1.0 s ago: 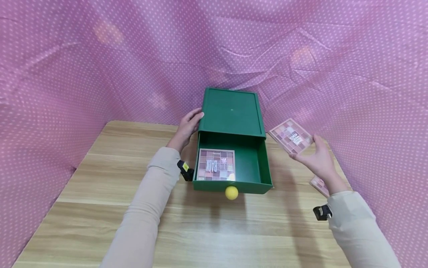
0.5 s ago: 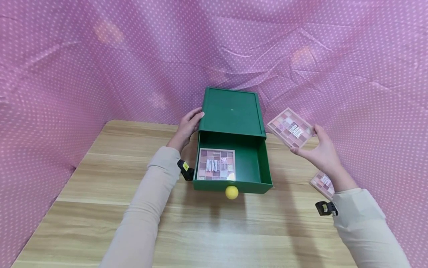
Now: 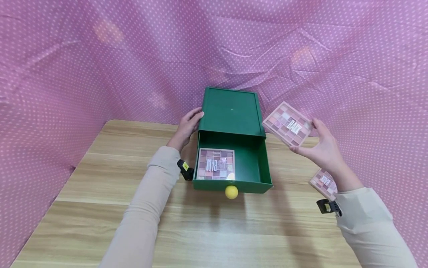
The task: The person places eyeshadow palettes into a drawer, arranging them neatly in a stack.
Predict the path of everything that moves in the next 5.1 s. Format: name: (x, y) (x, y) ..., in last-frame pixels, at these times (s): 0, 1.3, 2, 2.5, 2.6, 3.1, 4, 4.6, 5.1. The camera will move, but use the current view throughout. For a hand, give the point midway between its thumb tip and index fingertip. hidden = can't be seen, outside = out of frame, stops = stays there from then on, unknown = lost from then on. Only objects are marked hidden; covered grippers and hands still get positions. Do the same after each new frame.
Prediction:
pink eyeshadow palette: (288, 125) (252, 139) (234, 148) (227, 154) (226, 154) (224, 160) (219, 162) (216, 163) (216, 164)
right hand: (297, 132) (265, 144) (247, 152) (240, 156) (239, 156) (236, 159) (230, 161) (225, 164) (225, 165)

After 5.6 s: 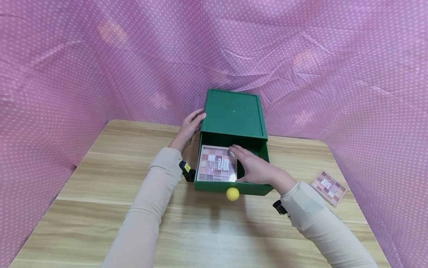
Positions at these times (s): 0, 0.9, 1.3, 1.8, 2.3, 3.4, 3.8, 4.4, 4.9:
right hand: (227, 165) (234, 156) (244, 149) (265, 141) (290, 141) (326, 163) (326, 175) (325, 184) (321, 187)

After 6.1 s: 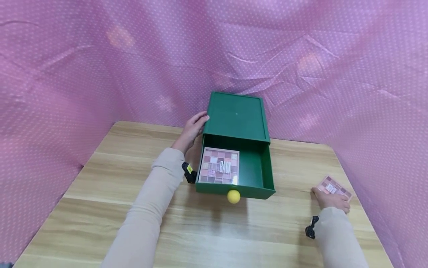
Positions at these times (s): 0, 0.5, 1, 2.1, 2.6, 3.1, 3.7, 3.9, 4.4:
pink eyeshadow palette: (334, 191) (332, 190) (328, 187) (310, 171) (305, 159) (303, 150) (301, 142) (297, 141) (279, 141)
right hand: (327, 193) (327, 194) (324, 194) (309, 176) (303, 167) (303, 157) (307, 149) (304, 147) (287, 146)

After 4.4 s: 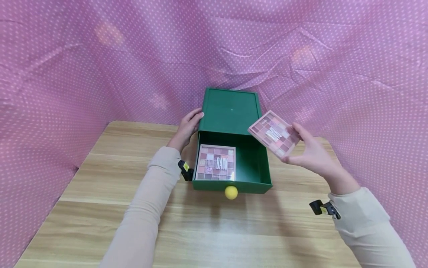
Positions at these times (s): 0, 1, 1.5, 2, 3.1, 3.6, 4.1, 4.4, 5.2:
pink eyeshadow palette: (276, 136) (238, 150) (228, 157) (223, 161) (218, 163) (217, 160) stops
right hand: (284, 141) (249, 152) (238, 158) (233, 161) (226, 164) (228, 155) (232, 161) (235, 174) (221, 216)

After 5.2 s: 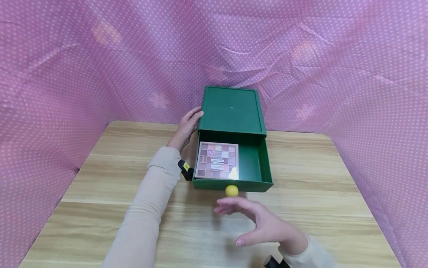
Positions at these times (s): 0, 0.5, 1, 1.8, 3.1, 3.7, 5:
pink eyeshadow palette: (218, 161) (218, 161) (218, 161) (218, 161) (217, 145) (217, 138) hidden
green drawer with yellow knob: (233, 163) (233, 163) (233, 163) (232, 163) (232, 148) (231, 141) (231, 134)
right hand: (223, 218) (218, 221) (222, 206) (223, 194) (224, 173) (224, 162) (224, 146)

